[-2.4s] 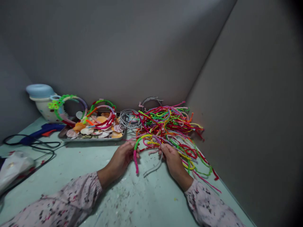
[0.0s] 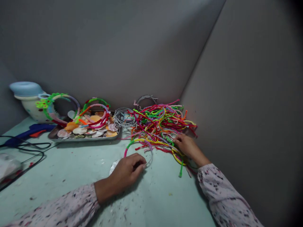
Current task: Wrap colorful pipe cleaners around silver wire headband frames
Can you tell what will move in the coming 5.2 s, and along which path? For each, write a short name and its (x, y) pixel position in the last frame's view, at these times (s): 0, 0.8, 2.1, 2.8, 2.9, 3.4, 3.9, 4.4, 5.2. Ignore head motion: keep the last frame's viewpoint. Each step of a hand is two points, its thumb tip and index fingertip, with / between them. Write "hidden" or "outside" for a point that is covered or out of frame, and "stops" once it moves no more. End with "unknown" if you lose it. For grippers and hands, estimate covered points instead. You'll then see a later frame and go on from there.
lime green pipe cleaner: hidden hidden (179, 100) (170, 111) (172, 110) (179, 105) hidden hidden hidden
left hand: (144, 166)/(146, 167) (141, 161)/(144, 164) (138, 156)/(140, 160) (139, 157)/(141, 160) (139, 157)/(141, 160) (140, 157)/(140, 161) (139, 157)/(141, 160) (139, 158)/(141, 162) (136, 152)/(138, 155)
right hand: (175, 140)/(175, 144) (176, 130)/(174, 131) (179, 96)/(178, 97) (175, 112)/(173, 111) (178, 109)/(176, 108) (182, 104)/(182, 106) (181, 108)/(180, 114) (189, 113)/(181, 112) (158, 113)/(156, 113)

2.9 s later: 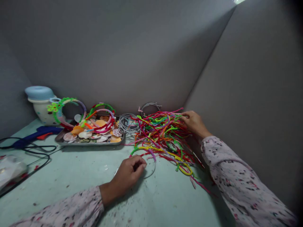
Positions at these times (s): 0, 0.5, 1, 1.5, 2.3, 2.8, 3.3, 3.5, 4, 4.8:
lime green pipe cleaner: (177, 118) (184, 113) hidden hidden hidden hidden hidden hidden (164, 120) (170, 122)
left hand: (145, 165)/(146, 168) (145, 165)/(146, 169) (145, 165)/(146, 169) (145, 166)/(146, 170) (142, 160)/(143, 163) (141, 159)/(142, 162) (129, 146)/(131, 149) (128, 146)/(130, 150) (131, 148)/(132, 152) (143, 151)/(144, 150)
right hand: (182, 117)/(180, 116) (187, 113)/(187, 114) (186, 117)/(185, 122) (194, 121)/(186, 120) (163, 120)/(161, 120) (161, 124)/(161, 125) (162, 126)/(161, 126) (162, 127)/(162, 127) (167, 119)/(167, 120) (174, 122)/(173, 123)

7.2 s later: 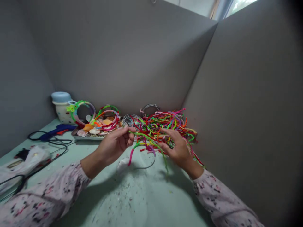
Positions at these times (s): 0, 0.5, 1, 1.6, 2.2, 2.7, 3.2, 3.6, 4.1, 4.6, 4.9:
lime green pipe cleaner: (154, 141) (157, 162) (158, 148) (159, 152) (159, 150) (159, 151) (158, 150) (158, 148) (158, 149) stops
left hand: (129, 127)/(134, 129) (132, 144)/(137, 146) (141, 154)/(143, 155) (140, 153)/(142, 160) (137, 152)/(137, 160) (139, 150)/(141, 159) (142, 164)/(140, 167) (141, 165)/(139, 168) (142, 162)/(141, 167) (141, 161)/(137, 165) (141, 159)/(138, 165)
right hand: (161, 142)/(161, 132) (161, 158)/(153, 155) (149, 154)/(147, 151) (152, 154)/(149, 153) (154, 148)/(151, 153) (152, 150)/(150, 153) (152, 150)/(150, 154) (156, 147)/(154, 154) (153, 150)/(152, 156) stops

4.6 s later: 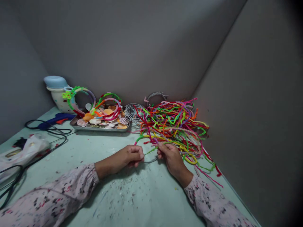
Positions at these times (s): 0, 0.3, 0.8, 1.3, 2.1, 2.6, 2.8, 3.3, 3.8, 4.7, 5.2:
lime green pipe cleaner: (162, 144) (162, 144) (162, 146) (158, 149) (149, 138) (157, 149) (157, 149) (157, 151) (154, 154) (156, 153) (159, 151)
left hand: (146, 157)/(141, 161) (146, 155)/(142, 161) (146, 158)/(143, 160) (146, 161)/(144, 160) (141, 153)/(139, 152) (149, 165)/(147, 164) (149, 168)/(147, 166) (150, 164)/(145, 165) (150, 166)/(148, 168) (150, 167)/(150, 171) (153, 178)/(149, 178)
right hand: (159, 143)/(157, 151) (158, 144)/(157, 152) (158, 145)/(155, 146) (155, 149)/(152, 145) (169, 140)/(164, 138) (154, 150)/(152, 150) (156, 148)/(156, 153) (158, 146)/(161, 154) (154, 156)/(152, 155) (157, 152)/(155, 152) (154, 153)/(156, 157)

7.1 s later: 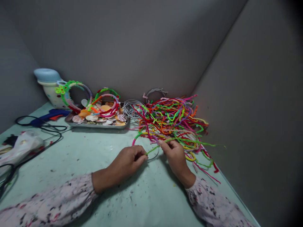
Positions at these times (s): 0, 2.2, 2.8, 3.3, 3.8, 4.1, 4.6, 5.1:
lime green pipe cleaner: (173, 139) (170, 140) (170, 140) (169, 141) (168, 141) (168, 141) (167, 142) (165, 141)
left hand: (147, 157)/(146, 161) (150, 160)/(147, 162) (147, 151)/(148, 158) (150, 161)/(148, 165) (144, 159)/(145, 161) (149, 153)/(153, 163) (148, 159)/(146, 163) (149, 155)/(147, 159)
right hand: (160, 141)/(163, 149) (164, 139)/(166, 148) (165, 139)/(166, 148) (164, 139)/(166, 149) (163, 139)/(166, 150) (162, 142)/(163, 150) (157, 145)/(161, 156) (158, 145)/(156, 141)

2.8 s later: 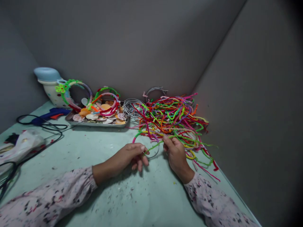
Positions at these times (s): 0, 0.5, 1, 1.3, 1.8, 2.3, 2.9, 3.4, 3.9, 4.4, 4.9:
lime green pipe cleaner: (170, 137) (169, 138) (168, 138) (168, 139) (167, 140) (165, 138) (167, 138) (165, 138) (157, 145) stops
left hand: (147, 148)/(148, 156) (150, 158)/(148, 161) (144, 156)/(146, 158) (149, 150)/(153, 160) (148, 156)/(147, 160) (149, 152)/(147, 156) (151, 156)/(148, 159) (148, 152)/(147, 158) (151, 155)/(156, 162) (146, 157)/(145, 159) (151, 159)/(149, 162)
right hand: (165, 137)/(166, 145) (164, 137)/(166, 147) (163, 137)/(166, 147) (162, 139)/(162, 147) (157, 142)/(161, 153) (158, 142)/(156, 139) (163, 139)/(163, 143) (163, 138)/(166, 145) (155, 145)/(157, 150) (155, 145)/(159, 153) (158, 148)/(153, 144)

